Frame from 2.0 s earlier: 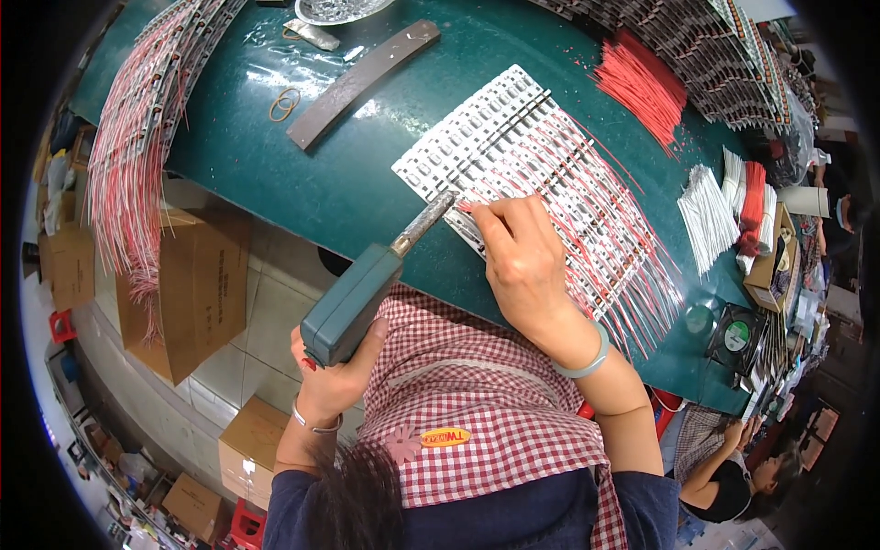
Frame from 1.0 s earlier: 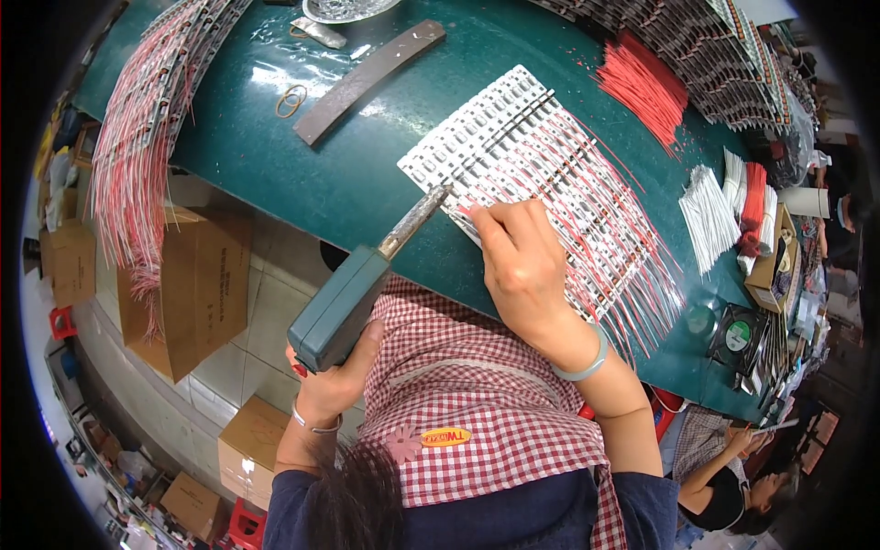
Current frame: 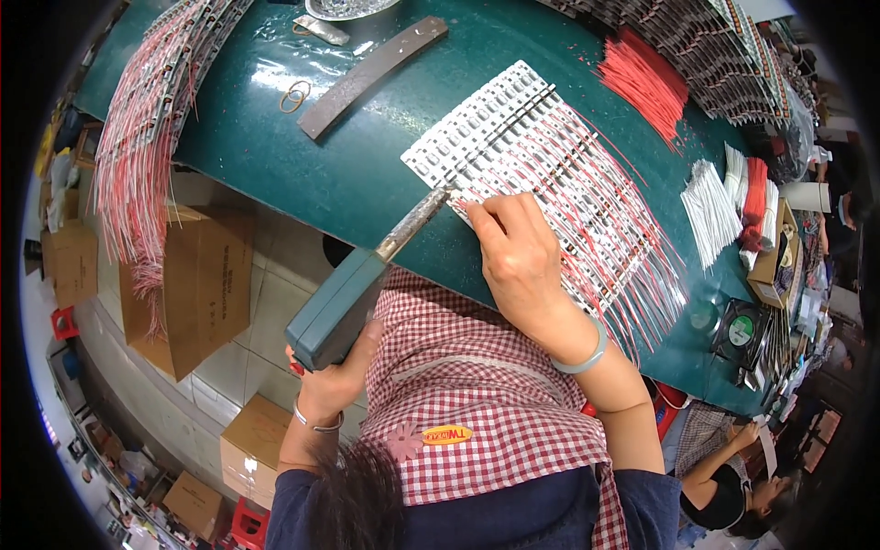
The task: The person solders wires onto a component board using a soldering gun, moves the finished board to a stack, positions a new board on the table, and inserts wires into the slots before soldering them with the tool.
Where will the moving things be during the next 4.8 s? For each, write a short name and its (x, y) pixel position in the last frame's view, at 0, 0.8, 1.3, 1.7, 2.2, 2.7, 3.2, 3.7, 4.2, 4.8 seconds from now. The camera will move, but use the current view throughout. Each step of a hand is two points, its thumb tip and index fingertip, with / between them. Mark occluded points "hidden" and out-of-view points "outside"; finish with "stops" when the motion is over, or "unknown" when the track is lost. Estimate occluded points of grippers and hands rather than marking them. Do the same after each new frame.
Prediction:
teal soldering gun: (341, 301) (300, 254) (272, 244) (205, 328) (189, 440) (178, 424) (168, 362) (177, 351) (177, 359) (190, 329)
white component board with red and white wires: (533, 190) (533, 190) (529, 194) (511, 153) (172, 47) (165, 41) (152, 43) stops
white component board: hidden outside outside outside outside outside outside outside outside (500, 170)
few red wires: (466, 205) (626, 94) hidden hidden hidden hidden hidden hidden hidden hidden
left hand: (375, 327)/(362, 306) (345, 288)/(321, 255) (323, 276)/(308, 250) (249, 325)/(223, 308) (196, 405)/(183, 399) (188, 393)/(176, 388) (193, 335)/(180, 326) (218, 322)/(197, 306) (214, 334)/(193, 319) (239, 308)/(216, 286)
right hand: (484, 226)/(475, 204) (621, 107)/(626, 99) (544, 155)/(566, 142) (610, 142)/(610, 113) outside (179, 41)/(234, 12) outside outside outside (503, 265)/(492, 213)

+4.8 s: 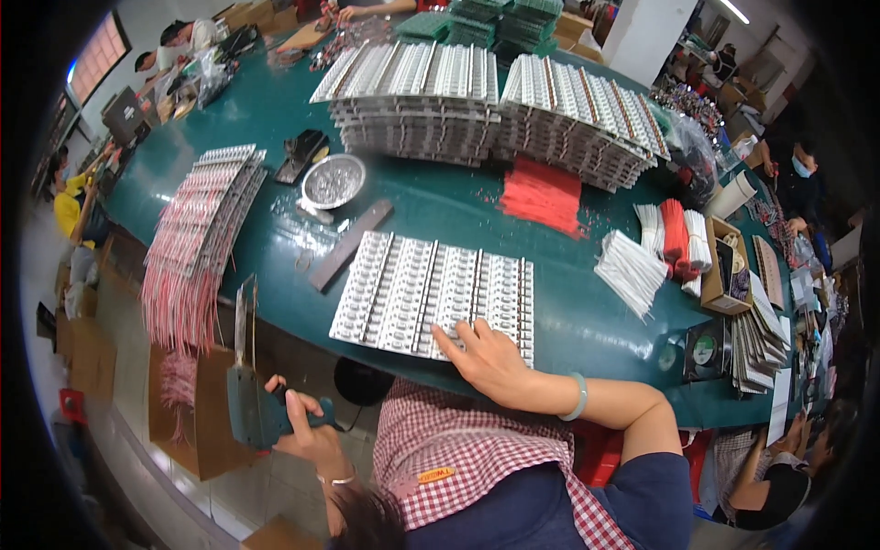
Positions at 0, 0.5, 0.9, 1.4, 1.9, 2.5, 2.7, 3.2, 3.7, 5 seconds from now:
teal soldering gun: (252, 401) (265, 413) (280, 374) (300, 328) (324, 302) (350, 308) (347, 307) (311, 337) (321, 319) (468, 349)
white component board: (435, 298) (446, 308) (438, 278) (427, 306) (444, 294) stops
small bunch of red wires: hidden hidden hidden hidden hidden hidden (532, 181) (538, 215) (540, 277) (571, 304)
left hand: (285, 391)/(270, 378) (304, 402)/(290, 388) (319, 372)/(303, 358) (341, 330)/(328, 315) (364, 314)/(357, 300) (388, 326)/(373, 312) (388, 327)/(369, 309) (348, 344)/(326, 330) (353, 325)/(335, 310) (490, 369)/(480, 353)
right hand: (456, 360)/(437, 326) (457, 380)/(446, 340) (430, 354)/(419, 317) (414, 382)/(402, 347) (575, 239)/(574, 224) (529, 184)/(526, 181) (529, 180)/(526, 175) (533, 222)/(528, 216) (530, 279)/(527, 273) (555, 309)/(551, 294)

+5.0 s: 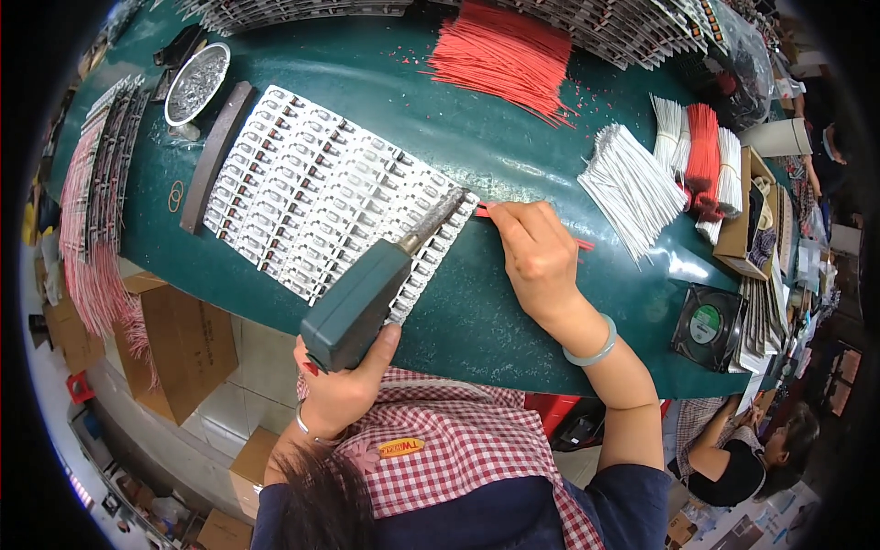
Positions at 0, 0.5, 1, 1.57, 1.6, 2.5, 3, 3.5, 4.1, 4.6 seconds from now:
teal soldering gun: (359, 300) (382, 300) (382, 301) (363, 316) (363, 316) (356, 324) (363, 329) (371, 329) (352, 339) (366, 342)
small bunch of red wires: (529, 225) (528, 229) (527, 231) (527, 238) (526, 239) (524, 238) (520, 254) (519, 252) (519, 249) (514, 258)
left hand: (390, 330)/(377, 305) (407, 324)/(399, 313) (406, 329)/(396, 313) (392, 338)/(382, 319) (392, 338)/(383, 318) (390, 345)/(378, 328) (391, 350)/(380, 331) (393, 350)/(385, 331) (384, 358)/(372, 338) (388, 361)/(381, 344)
right hand: (505, 228)/(498, 207) (501, 233)/(497, 208) (502, 230)/(496, 206) (499, 241)/(498, 215) (497, 242)/(497, 216) (491, 240)/(491, 220) (490, 251)/(481, 226) (484, 249)/(483, 231) (485, 252)/(484, 233) (478, 261)/(476, 241)

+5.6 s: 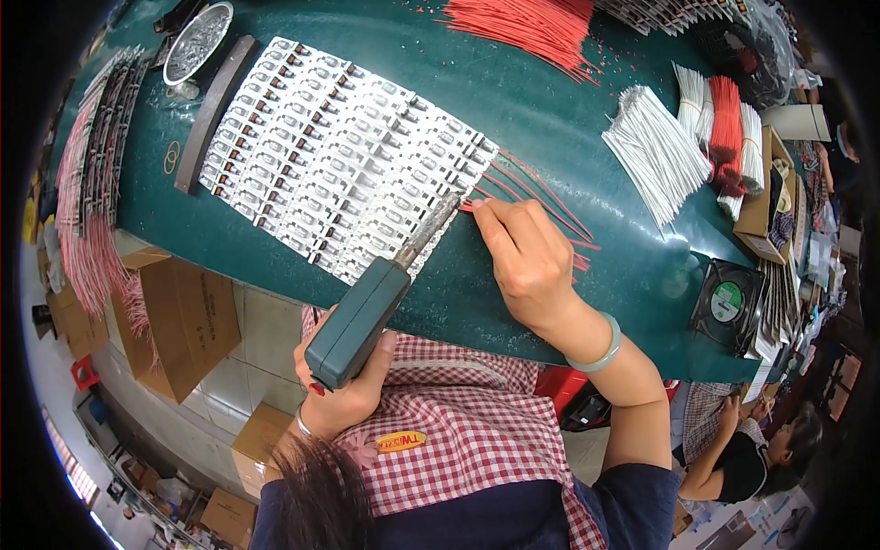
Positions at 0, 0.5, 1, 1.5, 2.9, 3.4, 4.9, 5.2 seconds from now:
teal soldering gun: (360, 318) (364, 316) (345, 330) (359, 329) (350, 341) (343, 348) (342, 361) (346, 361)
small bunch of red wires: (527, 227) (527, 229) (523, 232) (519, 236) (514, 245) (510, 253) (500, 264) (499, 267)
left hand: (386, 340)/(375, 319) (386, 340)/(379, 322) (376, 347)/(365, 324) (381, 350)/(373, 330) (375, 360)/(367, 343) (370, 365)/(361, 347) (368, 376)/(359, 361) (369, 378)/(360, 365)
right hand: (491, 230)/(486, 205) (488, 230)/(484, 207) (487, 238)/(477, 213) (479, 241)/(474, 220) (473, 252)/(468, 231) (469, 260)/(464, 239) (464, 272)/(457, 253) (460, 273)/(453, 254)

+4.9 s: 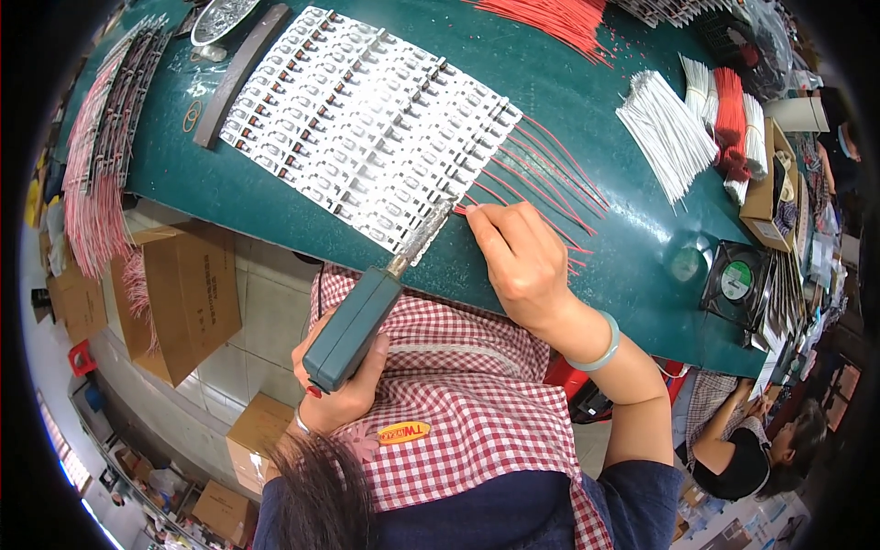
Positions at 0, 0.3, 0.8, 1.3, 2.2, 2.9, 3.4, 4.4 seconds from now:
teal soldering gun: (355, 324) (359, 324) (346, 330) (362, 324) (346, 335) (344, 339) (340, 346) (337, 350)
small bunch of red wires: (523, 225) (522, 228) (520, 228) (519, 228) (515, 235) (512, 236) stops
left hand: (381, 341)/(372, 324) (382, 344)/(374, 328) (376, 347)/(365, 328) (386, 342)/(378, 326) (373, 349)/(362, 331) (374, 352)/(364, 337) (368, 357)/(357, 339) (367, 361)/(357, 345)
right hand: (485, 234)/(481, 211) (482, 235)/(477, 213) (480, 235)/(476, 213) (482, 236)/(476, 213) (474, 247)/(470, 226) unknown

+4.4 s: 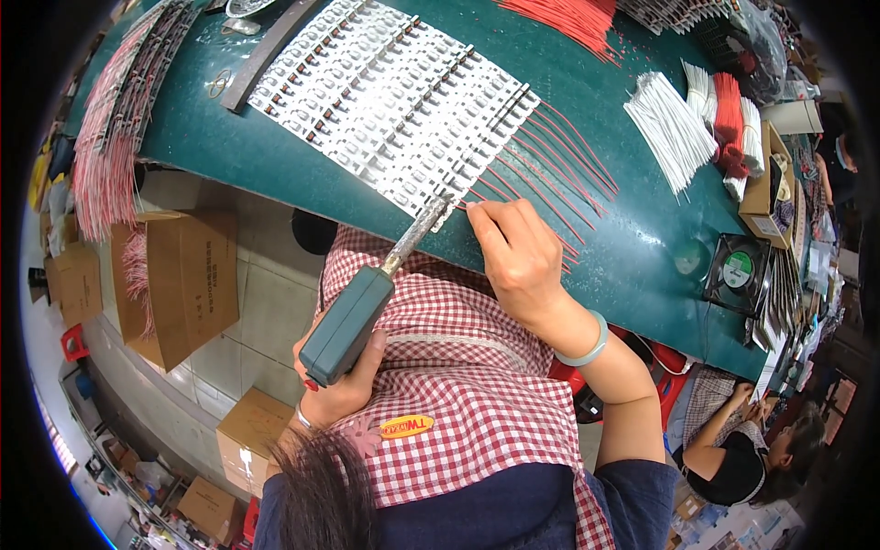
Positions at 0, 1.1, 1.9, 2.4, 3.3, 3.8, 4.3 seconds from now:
teal soldering gun: (348, 322) (105, 152) (327, 319) (348, 318) (327, 306) (324, 309) (306, 317)
small bunch of red wires: (523, 214) (537, 188) (525, 208) (523, 206) (532, 202) stops
left hand: (378, 335)/(368, 318) (170, 121)/(152, 118) (361, 336)/(350, 313) (375, 336)/(365, 318) (365, 321)/(355, 305) (364, 319)/(355, 308) (351, 331)/(334, 301)
right hand: (481, 228)/(479, 208) (490, 234)/(482, 210) (479, 237)/(473, 219) (476, 237)/(472, 218) (577, 49)/(578, 44) outside (542, 60)/(543, 48)

